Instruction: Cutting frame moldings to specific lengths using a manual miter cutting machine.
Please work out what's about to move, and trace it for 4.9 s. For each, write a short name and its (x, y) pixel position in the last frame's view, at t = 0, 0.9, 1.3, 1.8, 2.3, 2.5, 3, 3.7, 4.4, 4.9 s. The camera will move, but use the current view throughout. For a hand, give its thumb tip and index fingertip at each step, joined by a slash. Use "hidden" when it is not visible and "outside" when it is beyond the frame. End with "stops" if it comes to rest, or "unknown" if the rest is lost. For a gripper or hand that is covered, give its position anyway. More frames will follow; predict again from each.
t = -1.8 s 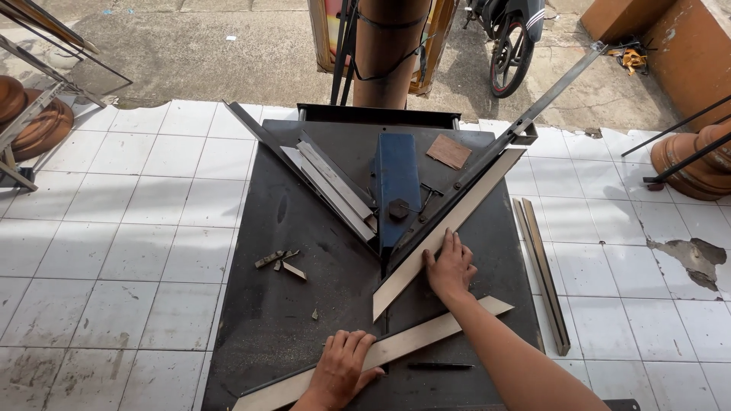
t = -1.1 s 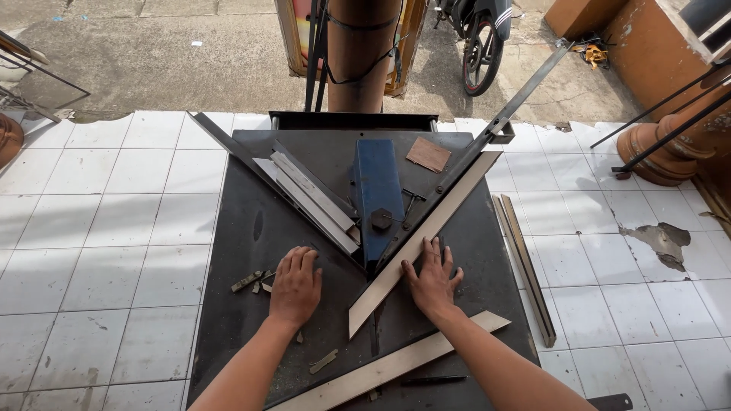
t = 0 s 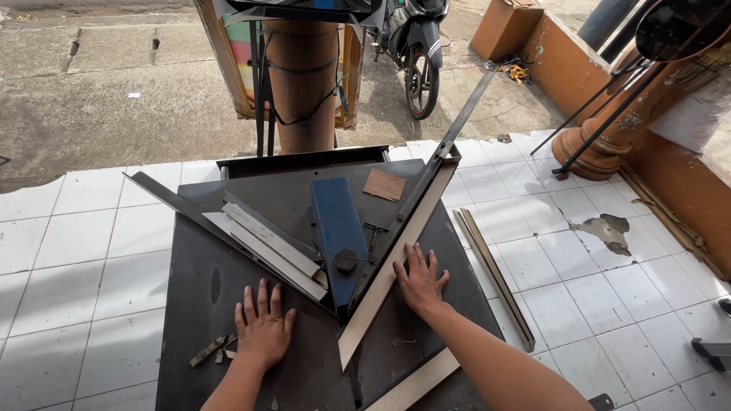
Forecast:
short beige frame molding: (399, 263) (401, 258) (401, 257) (388, 224) (396, 244) (400, 256) (403, 267) (411, 360) outside (535, 348)
short beige frame molding: (413, 386) (413, 386) (413, 386) (413, 386) (413, 386) (413, 386) (413, 386) (413, 386) outside (525, 349)
small molding offcut: hidden hidden hidden hidden (342, 344) (342, 344) (323, 354) (282, 366) stops
miter cutter sliding table with blue guard: (340, 311) (340, 311) (345, 314) (335, 266) (341, 294) (343, 308) (341, 315) stops
left hand: (293, 310)/(278, 286) (294, 309)/(279, 286) (293, 311)/(279, 288) (290, 267)/(276, 248) (292, 291)/(278, 272) (294, 304)/(279, 283) (317, 371)/(317, 355) outside outside (467, 377)/(456, 348)
right hand: (395, 261)/(406, 244) (370, 299)/(394, 265) (368, 303)/(393, 265) (359, 261)/(383, 228) (364, 285)/(389, 250) (368, 299)/(392, 262) (385, 312)/(378, 285) outside/(340, 388) (449, 391)/(438, 360) (620, 358)/(608, 336)

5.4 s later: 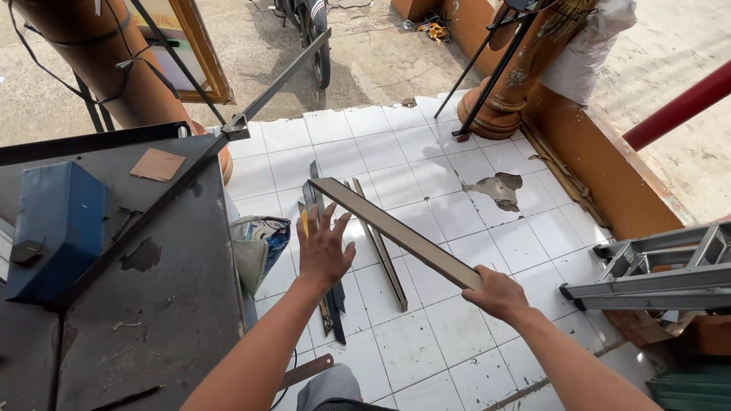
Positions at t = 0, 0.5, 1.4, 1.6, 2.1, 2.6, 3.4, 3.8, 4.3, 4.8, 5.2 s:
short beige frame molding: (411, 240) (440, 205) (406, 231) (401, 231) stops
short beige frame molding: (411, 243) (429, 221) (400, 238) (395, 234) stops
long beige frame molding: (382, 245) (382, 245) (382, 245) (382, 245) (383, 243) (382, 240) (383, 231) (358, 237) (363, 242) stops
long beige molding with yellow back: (373, 248) (373, 248) (373, 248) (373, 248) (376, 245) (376, 241) (372, 233) stops
long black molding with yellow back: (324, 234) (324, 234) (324, 234) (324, 234) (324, 234) (324, 234) (324, 234) (324, 234) (324, 234) (339, 229) (339, 235)
left hand: (350, 245)/(348, 217) (396, 228)/(387, 216) (389, 256)/(383, 254) (382, 253)/(377, 251) (377, 247)/(371, 246) (379, 250)/(373, 245) (376, 224)/(375, 229) (338, 268)/(326, 265) (349, 271)/(335, 264) (352, 274)/(334, 260) (352, 268)/(331, 264)
right hand: (465, 293)/(474, 283) (445, 250)/(456, 246) (407, 258)/(415, 255) (402, 254)/(409, 250) (386, 241)/(393, 242) (390, 242)/(389, 237) (383, 221)/(384, 224) (354, 237)/(359, 233) (359, 239)/(365, 236) stops

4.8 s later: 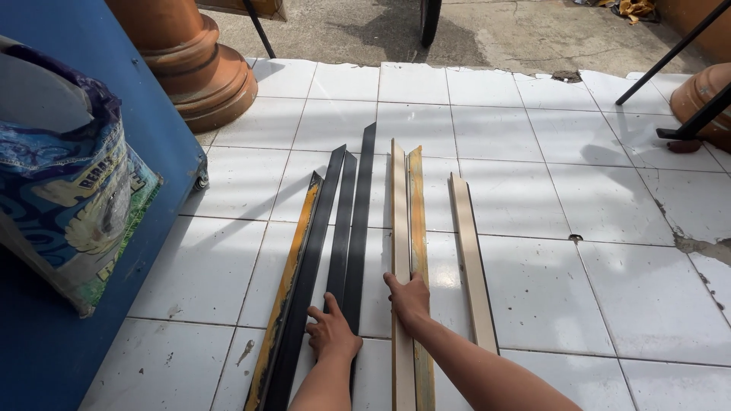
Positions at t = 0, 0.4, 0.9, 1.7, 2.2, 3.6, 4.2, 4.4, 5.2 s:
long beige frame molding: (401, 280) (403, 284) (390, 300) (405, 291) (409, 291) hidden hidden hidden hidden
black molding with yellow back: (308, 274) (308, 274) (308, 279) (361, 264) (374, 257) hidden hidden hidden hidden
long black molding with yellow back: (359, 240) (354, 251) (360, 261) (360, 261) (367, 228) hidden hidden hidden hidden
left hand: (353, 342)/(326, 298) (357, 328)/(323, 304) (291, 329)/(295, 322) (362, 302)/(356, 296) (367, 308)/(358, 289) unknown
right hand: (387, 272)/(410, 272) (388, 277)/(411, 276) (377, 289)/(396, 288) (391, 285)/(414, 283) (392, 285)/(411, 286) unknown

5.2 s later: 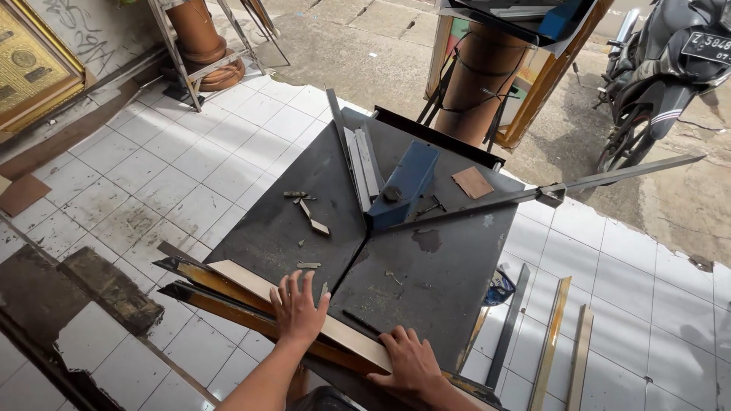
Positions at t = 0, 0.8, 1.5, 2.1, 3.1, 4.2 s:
long beige frame molding: (331, 328) (354, 366) stops
black molding with yellow back: (314, 329) (307, 349) stops
small molding offcut: (320, 227) (320, 227) (293, 228) (303, 246) hidden hidden
bunch of molding scraps: (300, 200) (300, 200) (293, 228) (302, 247) hidden hidden
printed plastic sack: (498, 288) hidden hidden hidden (509, 276) (498, 269)
left hand: (327, 296)/(312, 276) (306, 267)/(308, 263) (280, 207)/(287, 199) (271, 215)/(279, 215) (510, 315)/(509, 307) (522, 295)/(517, 299)
right hand: (366, 377)/(380, 338) (366, 305)/(371, 303) (284, 245)/(293, 221) (309, 244)/(308, 241) (531, 275)/(531, 283) (514, 262)/(507, 268)

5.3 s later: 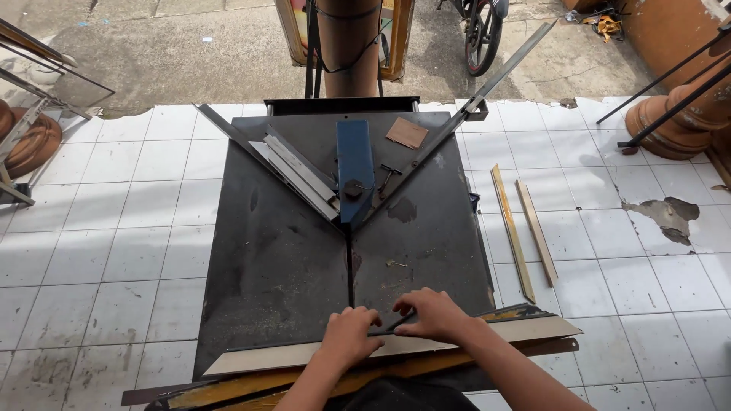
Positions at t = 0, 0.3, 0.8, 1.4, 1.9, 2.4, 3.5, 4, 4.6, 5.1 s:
long beige frame molding: (394, 345) (392, 335) (400, 312) (390, 299) stops
black molding with yellow back: (365, 368) (365, 368) (358, 347) (354, 344) (336, 324) (290, 185) (262, 197) (255, 168) stops
left hand: (382, 341)/(377, 327) (341, 360)/(345, 333) (364, 369)/(359, 344) (359, 354)/(368, 337) (315, 293)/(314, 281) (296, 166)/(272, 151) (317, 251)/(283, 234) (314, 222)/(284, 201) (319, 224)/(288, 205) (319, 225)/(289, 205)
right hand: (396, 333)/(395, 314) (413, 356)/(400, 324) (414, 330)/(403, 305) (389, 362)/(381, 340) (408, 328)/(406, 325) (317, 220)/(309, 235) (329, 284)/(337, 259) (393, 239)/(408, 219) stops

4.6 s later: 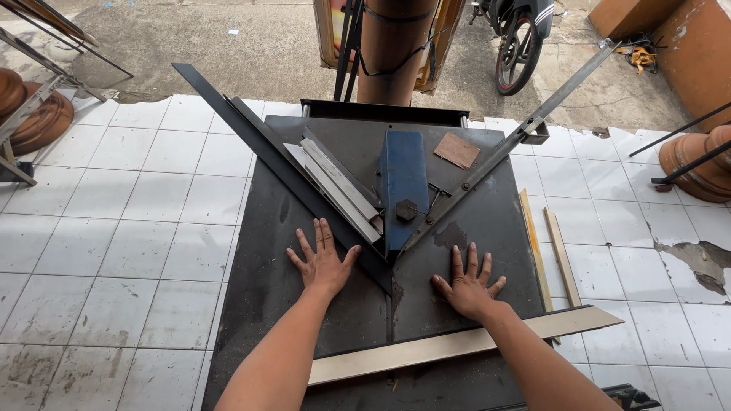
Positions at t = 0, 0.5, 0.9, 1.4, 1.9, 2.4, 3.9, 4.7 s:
black molding with yellow back: (286, 177) (286, 179) (290, 165) (290, 158) (286, 179) (286, 179) (286, 173) (283, 194)
miter cutter sliding table with blue guard: (392, 258) (392, 258) (391, 237) (391, 228) (392, 258) (392, 258) (391, 250) (390, 258)
left hand: (357, 247)/(323, 221) (357, 248)/(324, 221) (357, 227)/(326, 203) (358, 222)/(327, 198) (356, 246)/(324, 221) (357, 250)/(323, 222) (358, 241)/(326, 215) (350, 290)/(356, 250)
right hand: (435, 275)/(456, 248) (435, 277)/(455, 249) (435, 255)/(453, 230) (435, 250)/(452, 226) (438, 275)/(454, 249) (437, 275)/(454, 249) (436, 268)/(453, 242) (421, 323)/(420, 325)

